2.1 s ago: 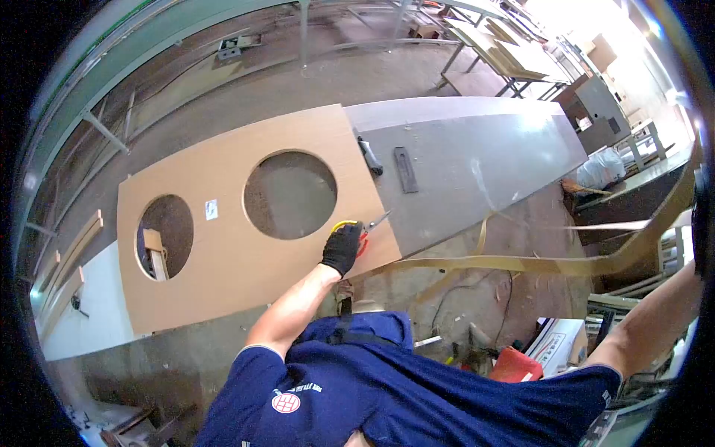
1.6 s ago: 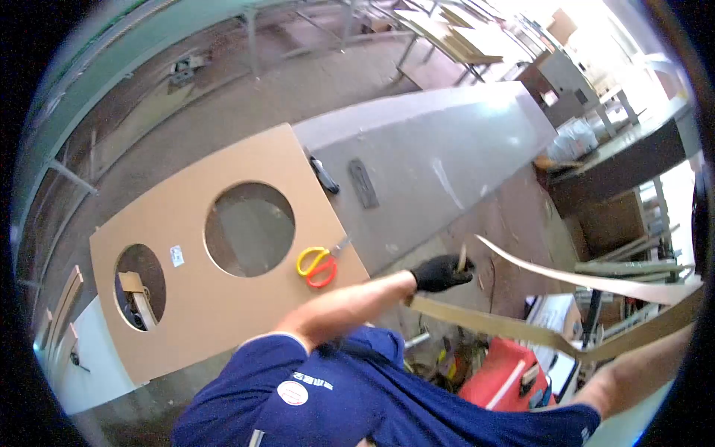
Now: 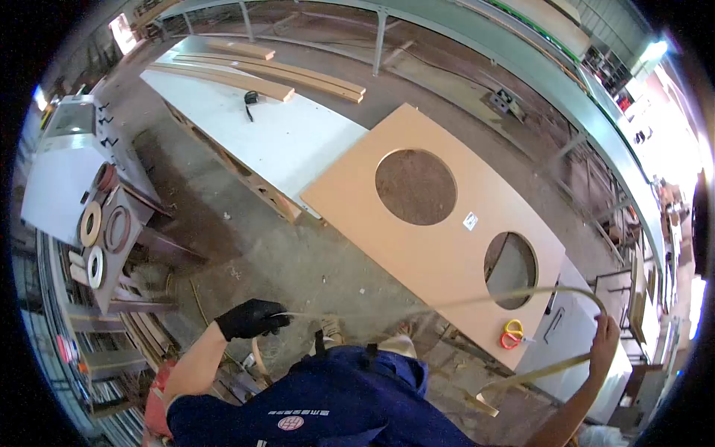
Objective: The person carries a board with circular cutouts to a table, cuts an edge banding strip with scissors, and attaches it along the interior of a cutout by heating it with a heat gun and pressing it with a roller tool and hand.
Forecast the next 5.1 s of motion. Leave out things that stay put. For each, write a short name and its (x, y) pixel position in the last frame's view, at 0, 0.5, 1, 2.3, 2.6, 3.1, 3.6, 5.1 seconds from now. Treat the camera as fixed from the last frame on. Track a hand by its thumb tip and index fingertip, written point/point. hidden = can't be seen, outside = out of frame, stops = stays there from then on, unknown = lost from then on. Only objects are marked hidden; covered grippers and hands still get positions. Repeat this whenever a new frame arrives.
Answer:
long tan edge banding strip: (503, 296) (436, 127) (424, 138) (440, 131) (435, 135) (435, 137) (435, 133) (458, 152)
left hand: (284, 323)/(286, 323) (327, 170)/(328, 189) (356, 170)/(361, 189) (371, 191)/(358, 208) (368, 182)/(367, 199) stops
right hand: (605, 313)/(597, 322) (487, 206)/(487, 216) (461, 210)/(467, 212) (453, 228)/(454, 237) (447, 230)/(449, 236) (452, 228)/(454, 236) (455, 226)/(457, 233) (420, 265)/(416, 271)

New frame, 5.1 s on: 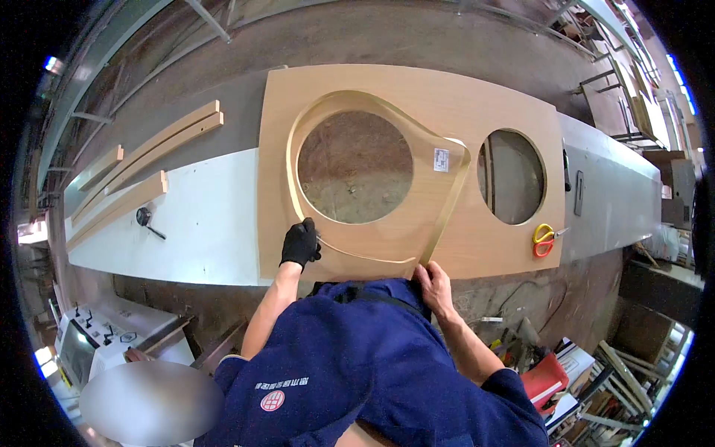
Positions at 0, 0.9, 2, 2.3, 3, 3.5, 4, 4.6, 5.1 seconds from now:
red and yellow scissors: (546, 239) (546, 239) (467, 277) (476, 280) (476, 276) (447, 247) (485, 224) (512, 233) (532, 240)
long tan edge banding strip: (374, 103) (457, 147) (462, 160) (458, 158) (468, 144) stops
short tan edge banding offcut: hidden hidden hidden hidden hidden (616, 338) (624, 396) (645, 256) (626, 164)
left hand: (310, 219)/(317, 240) (478, 248)/(480, 230) (477, 290)/(484, 267) (485, 288)/(493, 277) (483, 288)/(485, 279) (451, 263)/(458, 250) (494, 241)/(497, 227) unknown
right hand: (419, 266)/(419, 269) (482, 271)/(476, 279) (521, 275)/(515, 282) (514, 279)/(508, 284) (535, 285)/(529, 291) unknown

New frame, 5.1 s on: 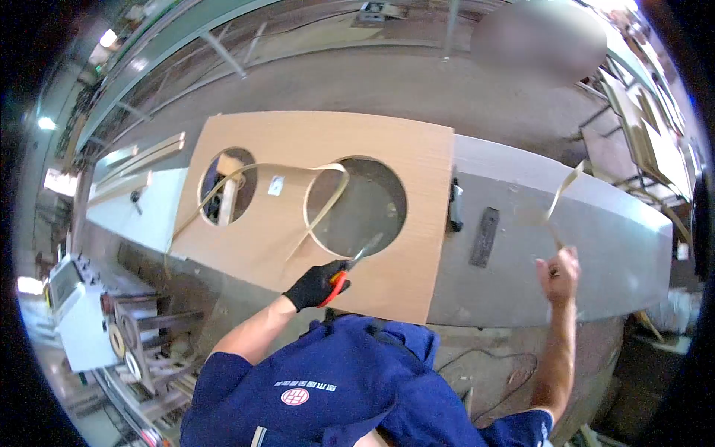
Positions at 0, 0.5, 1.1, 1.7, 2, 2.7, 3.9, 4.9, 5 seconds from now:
red and yellow scissors: (344, 272) (366, 288) (380, 276) (371, 278) stops
long tan edge banding strip: (279, 169) (279, 169) (279, 169) (279, 169) (279, 169) (238, 170) (227, 175) (298, 191) (297, 190)
short tan edge banding offcut: (564, 190) (566, 206) (572, 212) stops
left hand: (348, 283)/(347, 262) (364, 294)/(371, 274) (377, 283)/(379, 277) (307, 291)/(304, 287) (252, 281)/(243, 263) (165, 235)/(165, 236) (154, 205)/(156, 200) (144, 217)/(153, 208) (163, 227)/(170, 216)
right hand: (540, 259)/(557, 270) (502, 294)/(511, 294) (529, 275)/(555, 283) (542, 258)/(558, 256) (465, 257)/(484, 247) (268, 254)/(279, 242) (354, 269)/(373, 264) (218, 218)/(228, 220) (217, 219)/(227, 221)

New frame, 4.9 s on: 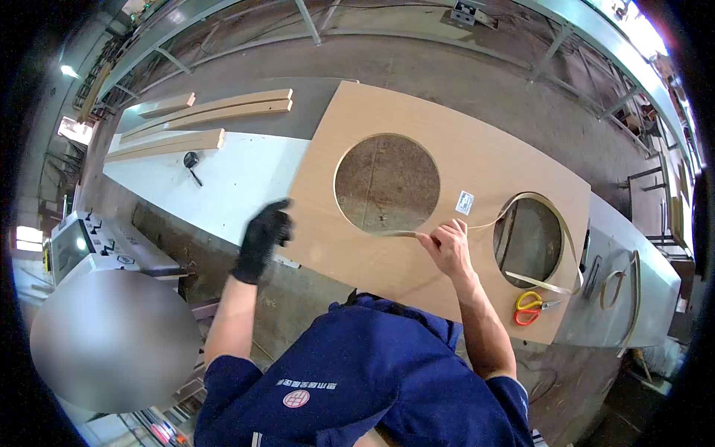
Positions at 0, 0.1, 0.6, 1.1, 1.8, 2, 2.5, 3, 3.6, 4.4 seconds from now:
long tan edge banding strip: (497, 218) (497, 218) (498, 218) (491, 222) (486, 222) (486, 222) (485, 222) (586, 432) stops
left hand: (283, 216)/(290, 200) (323, 238)/(325, 219) (344, 254)/(338, 248) (352, 265)/(346, 264) (353, 264)/(347, 263) (352, 264)/(346, 264) (353, 268)/(349, 262) (360, 270)/(351, 251) (475, 319)/(490, 316) (500, 388)/(502, 377)
right hand: (418, 236)/(434, 242) (417, 238)/(433, 244) (421, 251)/(433, 247) unknown

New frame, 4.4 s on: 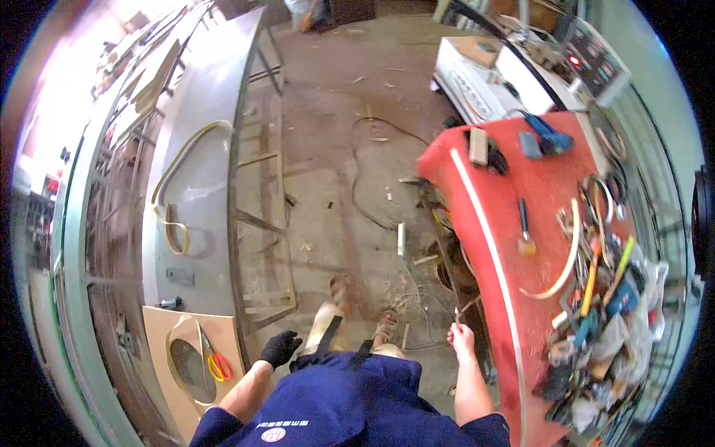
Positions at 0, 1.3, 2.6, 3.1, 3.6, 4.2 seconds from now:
blue heat gun: (545, 136) (545, 136) (388, 133) (254, 275) (298, 345) (412, 369)
beige sanding block: (478, 146) (478, 146) (478, 146) (478, 146) (478, 146) (493, 151)
left hand: (301, 341)/(296, 336) (316, 94)/(317, 97) (382, 108)/(385, 117) (371, 178)/(375, 182) (465, 160)/(484, 157) (495, 157)/(508, 152)
right hand: (452, 325)/(449, 329) (534, 120)/(527, 137) (353, 99)/(358, 124) (272, 209)/(274, 239) (315, 301)/(318, 312) (403, 329)/(400, 332)

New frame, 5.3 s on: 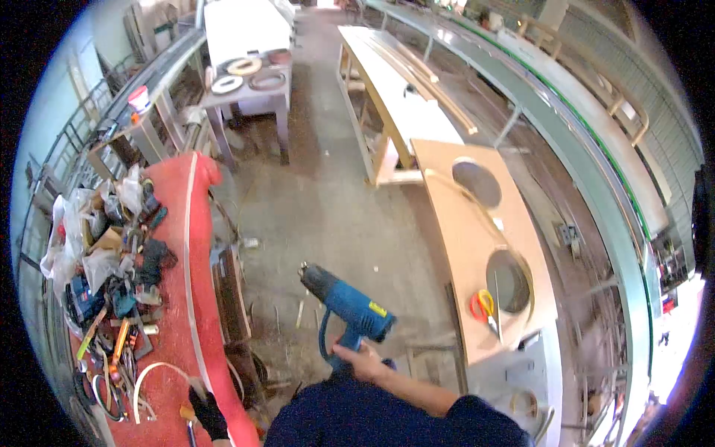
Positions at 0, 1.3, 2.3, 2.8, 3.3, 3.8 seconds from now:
blue heat gun: (352, 308) (305, 282) (343, 214) (520, 67) (524, 97) (456, 134)
small roller with black handle: (189, 422) (189, 421) (236, 324) (278, 253) (323, 218) (410, 115)
left hand: (209, 395)/(193, 388) (196, 423)/(192, 424) (200, 392)/(193, 385) (281, 264)/(275, 265) (323, 236)/(317, 235) (399, 121)/(403, 116)
right hand: (335, 349)/(335, 344) (308, 333)/(307, 328) (314, 253)/(315, 251) (496, 67)/(489, 65) (521, 116)/(520, 117) (428, 133)/(432, 137)

